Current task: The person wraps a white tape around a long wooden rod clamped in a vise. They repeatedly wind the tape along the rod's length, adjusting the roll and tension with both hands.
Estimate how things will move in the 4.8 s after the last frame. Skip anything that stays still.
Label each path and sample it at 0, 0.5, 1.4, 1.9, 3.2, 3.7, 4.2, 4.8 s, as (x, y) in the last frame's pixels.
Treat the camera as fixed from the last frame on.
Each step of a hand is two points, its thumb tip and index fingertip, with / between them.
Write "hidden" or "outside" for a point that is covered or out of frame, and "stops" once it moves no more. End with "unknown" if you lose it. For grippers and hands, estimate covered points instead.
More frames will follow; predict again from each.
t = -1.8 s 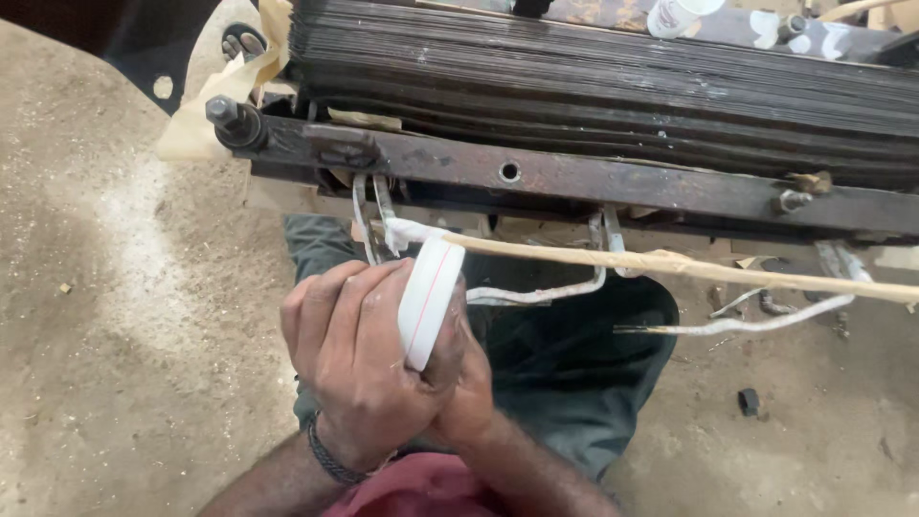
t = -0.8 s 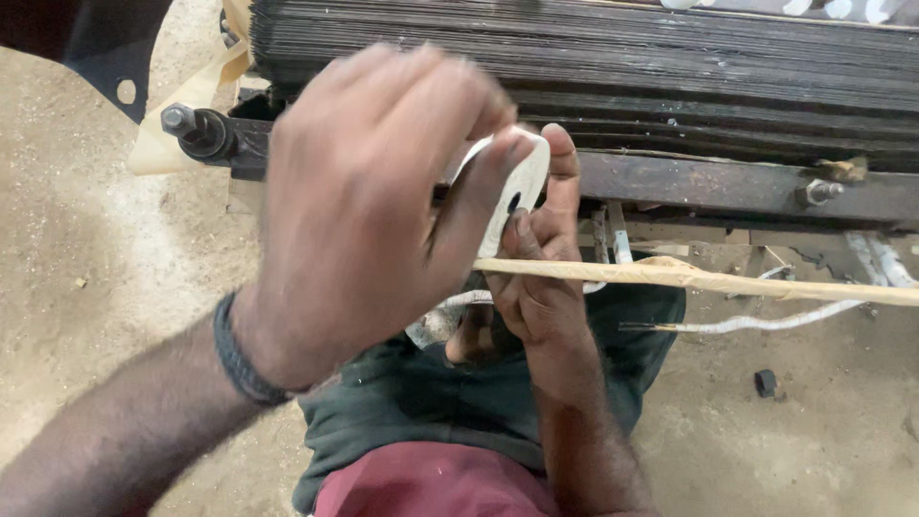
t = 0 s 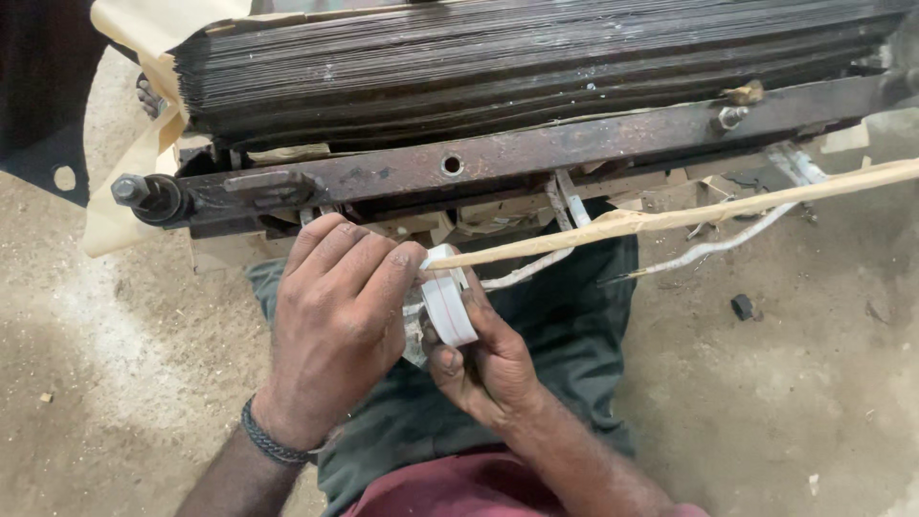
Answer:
roll of white tape: (448, 299) (436, 312) (460, 186) (502, 202) (459, 329) (498, 148) (501, 243) (479, 308)
left hand: (396, 275)/(417, 249) (404, 252)/(418, 240) (480, 192)/(423, 211) (568, 101)/(507, 74) (505, 341)/(449, 315) (530, 139)/(466, 153) (486, 201)/(469, 210) (467, 292)/(471, 264)
right hand: (473, 290)/(441, 249) (444, 295)/(417, 325) (540, 245)/(511, 210) (474, 234)/(522, 164) (461, 360)/(408, 338) (554, 217)/(502, 175) (516, 268)/(521, 209) (498, 296)/(468, 315)

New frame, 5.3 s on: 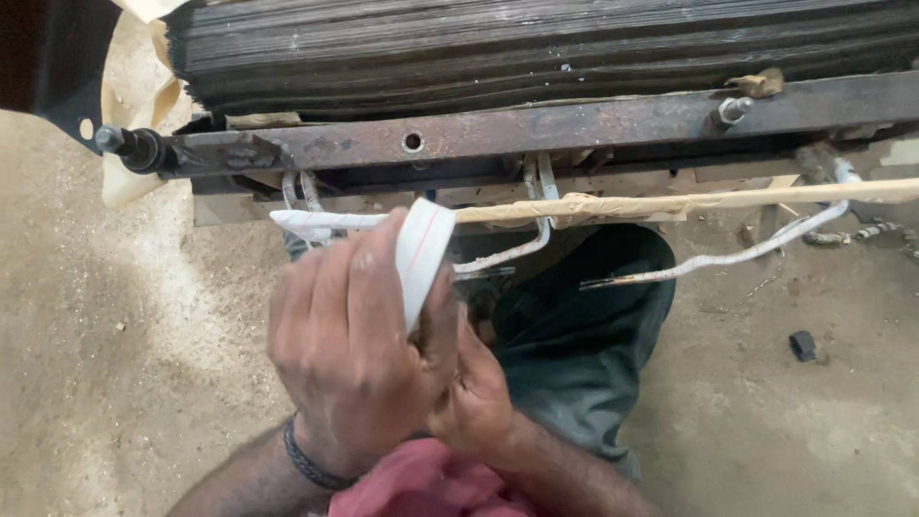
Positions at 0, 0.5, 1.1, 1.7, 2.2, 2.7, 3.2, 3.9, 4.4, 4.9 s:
roll of white tape: (422, 263) (462, 169) (502, 263) (522, 293) (476, 313) (483, 311) (465, 332) (454, 328) (445, 342) (473, 261)
left hand: (461, 254)/(401, 199) (514, 91)/(475, 86) (452, 237)/(445, 216) (417, 233)/(442, 213) (429, 281)/(432, 251) (525, 376)/(461, 301) (480, 350)/(445, 319) (451, 358)/(431, 323) (442, 338)/(416, 301) (495, 130)/(488, 126)
right hand: (461, 317)/(410, 289) (518, 194)/(492, 140) (497, 268)/(498, 222) (538, 274)/(487, 295) (485, 307)/(450, 329) (484, 339)/(446, 304) (475, 332)/(430, 318) (450, 249)/(451, 243) (481, 266)/(461, 256) (517, 242)/(498, 216)

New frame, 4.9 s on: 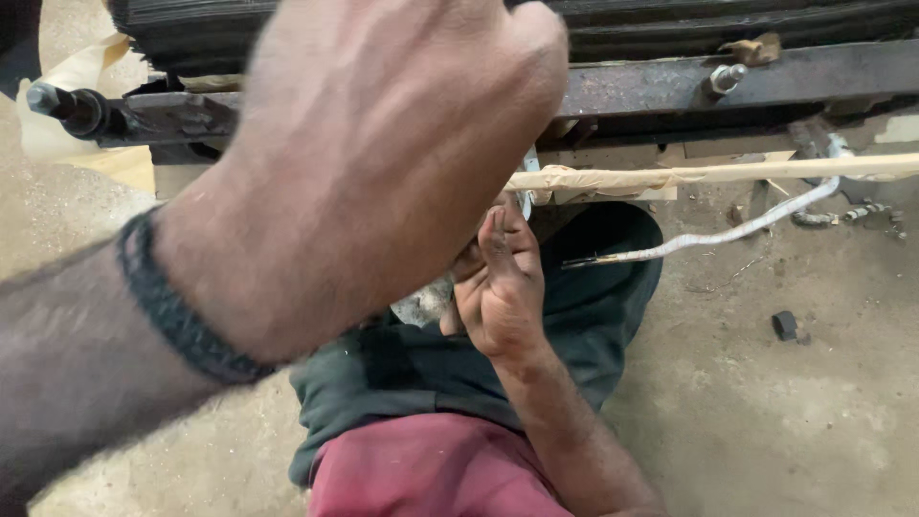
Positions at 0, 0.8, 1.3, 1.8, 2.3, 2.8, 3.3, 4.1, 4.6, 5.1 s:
roll of white tape: (443, 237) (476, 157) (477, 244) (512, 261) (469, 293) (456, 302) (489, 296) (516, 93) (495, 93) (447, 108)
left hand: (463, 93)/(455, 89) (561, 54)/(519, 67) (407, 202)/(424, 178) (386, 215)/(421, 185) (491, 339)/(415, 239) (483, 333)/(430, 249) (513, 346)/(440, 248) (494, 145)/(461, 143) (486, 124)/(442, 87) (468, 193)/(469, 97)
right hand: (495, 217)/(476, 190) (488, 193)/(498, 161) (513, 244)/(483, 199) (543, 251)/(513, 216) (490, 279)/(456, 293) (490, 305)/(439, 301) (450, 318)/(508, 274) (564, 255)/(626, 182) (440, 182)/(481, 167) (467, 176)/(498, 128)

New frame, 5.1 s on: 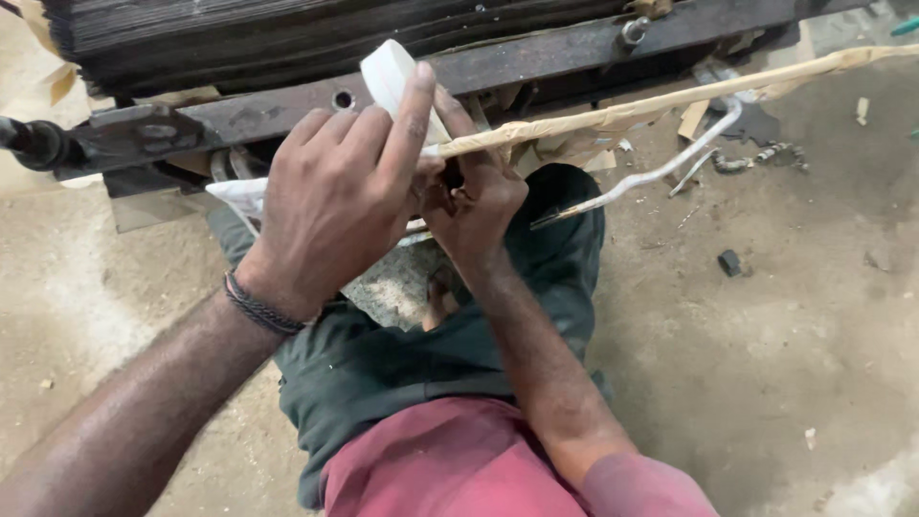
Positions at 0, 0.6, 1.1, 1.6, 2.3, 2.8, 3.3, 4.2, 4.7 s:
roll of white tape: (401, 89) (376, 112) (423, 178) (500, 217) (482, 62) (483, 111) (467, 140) (527, 192) (527, 143)
left hand: (436, 155)/(425, 64) (426, 171)/(416, 97) (426, 172)/(415, 127) (409, 164)/(417, 130) (483, 123)/(443, 109) (497, 103)/(438, 130) (472, 161)/(431, 139) (431, 158)/(435, 138) (441, 144)/(428, 166)
right hand: (429, 151)/(450, 99) (417, 172)/(420, 120) (432, 193)/(449, 181) (486, 204)/(529, 167) (498, 6)/outside (515, 92)/(472, 72) (480, 214)/(533, 169) (515, 186)/(552, 161) (510, 106)/(544, 98)

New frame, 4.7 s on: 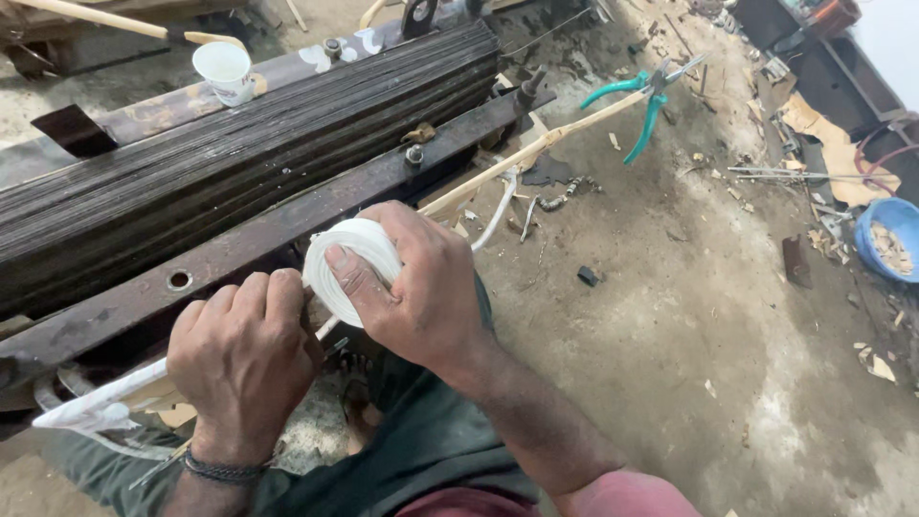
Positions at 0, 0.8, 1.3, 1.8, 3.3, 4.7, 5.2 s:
roll of white tape: (353, 270) (362, 255) (336, 218) (319, 200) (332, 286) (350, 188) (369, 183)
left hand: (290, 287)/(283, 309) (361, 284)/(322, 253) (347, 276)/(301, 241) (338, 292)/(276, 254) (361, 289)/(321, 286) (364, 224)/(319, 214) (357, 188)/(318, 205)
right hand: (327, 250)/(355, 233) (351, 204)/(366, 182) (320, 283)/(314, 168) (308, 217)/(295, 174) (356, 182)/(354, 160) (468, 229)/(436, 238) (393, 197)/(376, 173)

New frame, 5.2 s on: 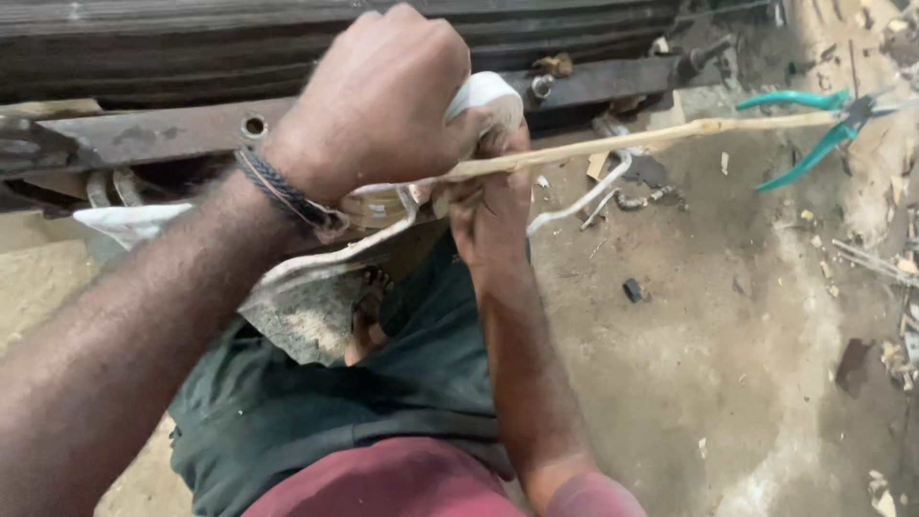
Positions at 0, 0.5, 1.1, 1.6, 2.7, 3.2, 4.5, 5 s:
roll of white tape: (485, 106) (478, 198) (469, 234) (497, 199) (358, 170) (397, 220) (451, 209) (471, 151)
left hand: (472, 107)/(423, 110) (420, 191)/(427, 170) (461, 205)/(487, 163) (453, 194)/(479, 145) (391, 199)/(341, 110) (415, 244)/(385, 192) (407, 194)/(440, 162) (436, 153)/(434, 110)
right hand: (505, 132)/(493, 98) (501, 187)/(488, 157) (504, 235)/(469, 246) (467, 245)/(525, 205) (322, 180)/(331, 108) (416, 254)/(437, 213) (444, 222)/(454, 169) (452, 200)/(436, 185)

